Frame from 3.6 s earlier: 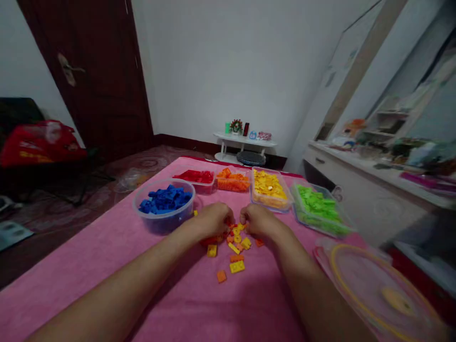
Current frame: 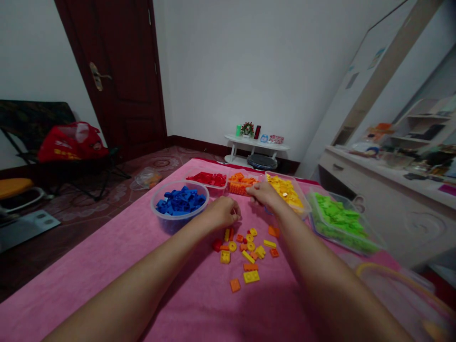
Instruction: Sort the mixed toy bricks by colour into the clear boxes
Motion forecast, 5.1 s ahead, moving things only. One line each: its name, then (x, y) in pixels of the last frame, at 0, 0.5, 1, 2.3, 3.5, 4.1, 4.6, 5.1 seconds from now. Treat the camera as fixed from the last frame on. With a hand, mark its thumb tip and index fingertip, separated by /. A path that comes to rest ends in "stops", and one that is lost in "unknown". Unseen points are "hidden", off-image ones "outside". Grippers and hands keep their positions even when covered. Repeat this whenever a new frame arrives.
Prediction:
wide orange brick: (274, 231) (275, 233) (260, 212) hidden hidden hidden hidden hidden
left hand: (236, 218)/(240, 219) (231, 218)/(232, 218) (231, 217)/(234, 217) (230, 244)/(227, 234) (253, 195)/(257, 205) (244, 188)/(247, 194) (242, 205)/(242, 208) (235, 203)/(237, 204)
right hand: (247, 190)/(248, 193) (271, 231)/(270, 224) (264, 210)/(263, 213) (256, 244)/(247, 235) (251, 199)/(246, 204) (290, 165)/(278, 171) (247, 236)/(241, 234) (244, 221)/(236, 220)

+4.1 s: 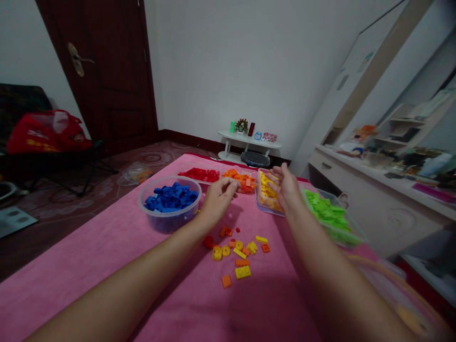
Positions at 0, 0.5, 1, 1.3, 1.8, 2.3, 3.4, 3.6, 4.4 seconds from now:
left hand: (238, 184)/(240, 191) (235, 201)/(235, 205) (228, 199)/(230, 200) (226, 203)/(233, 205) (240, 198)/(240, 205) (219, 173)/(225, 174) (229, 250)/(236, 247) (228, 237)/(231, 239) (209, 247)/(217, 243)
right hand: (283, 162)/(271, 168) (239, 232)/(234, 230) (237, 217)/(229, 217) (236, 209)/(237, 205) (236, 208)/(237, 201) (248, 197)/(247, 194) (242, 215)/(238, 213) (264, 235)/(260, 236) (266, 252)/(260, 246)

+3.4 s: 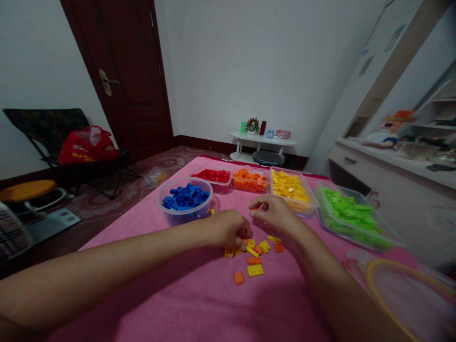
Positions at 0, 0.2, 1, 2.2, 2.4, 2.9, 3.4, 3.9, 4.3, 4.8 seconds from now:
red brick: hidden hidden (224, 239) (242, 240) stops
small dark orange brick: (279, 247) (279, 247) hidden (289, 244) (283, 241) hidden hidden hidden hidden hidden
handful of orange bricks: hidden hidden hidden hidden hidden (241, 218) (242, 171) hidden hidden hidden
left hand: (241, 247)/(248, 244) (239, 234)/(243, 236) (221, 244)/(229, 240) (238, 244)/(237, 237) (236, 241)/(230, 245) (240, 201)/(253, 214) (242, 165)/(244, 163) (254, 143)/(258, 152) (240, 217)/(241, 221) (219, 239)/(220, 244)
right hand: (253, 213)/(249, 211) (276, 233)/(273, 235) (280, 250)/(273, 245) (287, 239)/(282, 240) (281, 232)/(275, 233) (244, 211)/(240, 201) (253, 202)/(249, 205) (271, 190)/(268, 194) (257, 226)/(248, 225) (257, 230)/(251, 232)

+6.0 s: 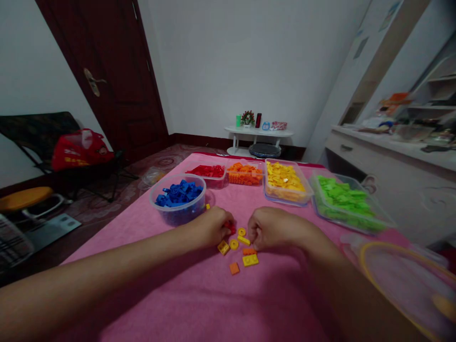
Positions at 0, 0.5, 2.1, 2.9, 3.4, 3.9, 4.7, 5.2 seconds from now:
square orange brick: (234, 268) (234, 268) (234, 268) (234, 268) (234, 268) (234, 268) (234, 268) (229, 253)
red brick: (232, 228) (232, 206) (246, 216) (244, 213) (240, 194) hidden hidden hidden
left hand: (229, 232)/(233, 234) (230, 209)/(233, 208) (228, 151)/(233, 157) (224, 195)/(227, 195) (237, 177)/(250, 196) (217, 150)/(216, 155) (232, 231)/(232, 229) unknown
right hand: (257, 247)/(252, 243) (258, 258)/(255, 249) (281, 167)/(280, 169) (245, 217)/(235, 210) (240, 198)/(240, 191) (251, 193)/(248, 195) (248, 228)/(245, 220) (234, 260)/(228, 257)

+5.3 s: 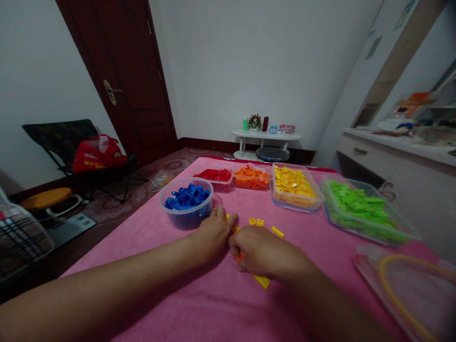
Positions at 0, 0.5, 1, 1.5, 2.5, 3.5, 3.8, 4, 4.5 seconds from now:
wide flat yellow brick: (261, 279) (261, 279) (261, 279) (261, 279) (270, 285) hidden hidden hidden hidden
thin yellow brick: (252, 240) (252, 240) (252, 240) (248, 229) hidden hidden hidden hidden hidden
handful of yellow bricks: hidden hidden hidden (256, 227) (275, 226) (239, 229) (235, 225) (234, 212) (240, 170)
left hand: (228, 234)/(236, 222) (232, 229)/(241, 219) (235, 218)/(250, 211) (247, 237)/(242, 221) (268, 292)/(276, 284) (239, 213)/(254, 220) (236, 212)/(244, 216) (236, 201)/(242, 202) (232, 160)/(242, 161)
right hand: (245, 258)/(238, 258) (257, 175)/(260, 173) (255, 220)/(249, 214) (257, 230)/(251, 228) (280, 232)/(275, 229) (245, 203)/(242, 201) (255, 196)/(255, 199) (258, 202)/(258, 206) (254, 207)/(251, 212)

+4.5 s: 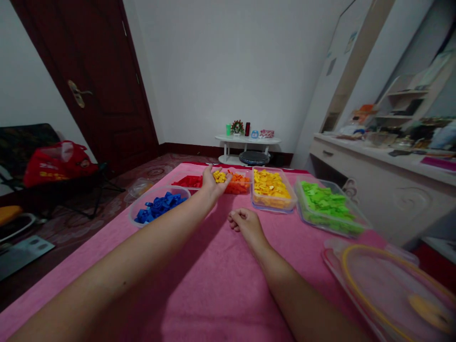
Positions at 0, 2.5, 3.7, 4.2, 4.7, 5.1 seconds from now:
round clear lid with yellow rim: (399, 296) (268, 205) (147, 204) stops
left hand: (211, 166)/(221, 166) (239, 173)/(240, 183) (129, 203)/(123, 209) unknown
right hand: (233, 212)/(231, 217) (241, 203)/(233, 211) (184, 195)/(187, 193) (185, 198)/(185, 200) (187, 197)/(186, 199) (184, 198)/(182, 195)

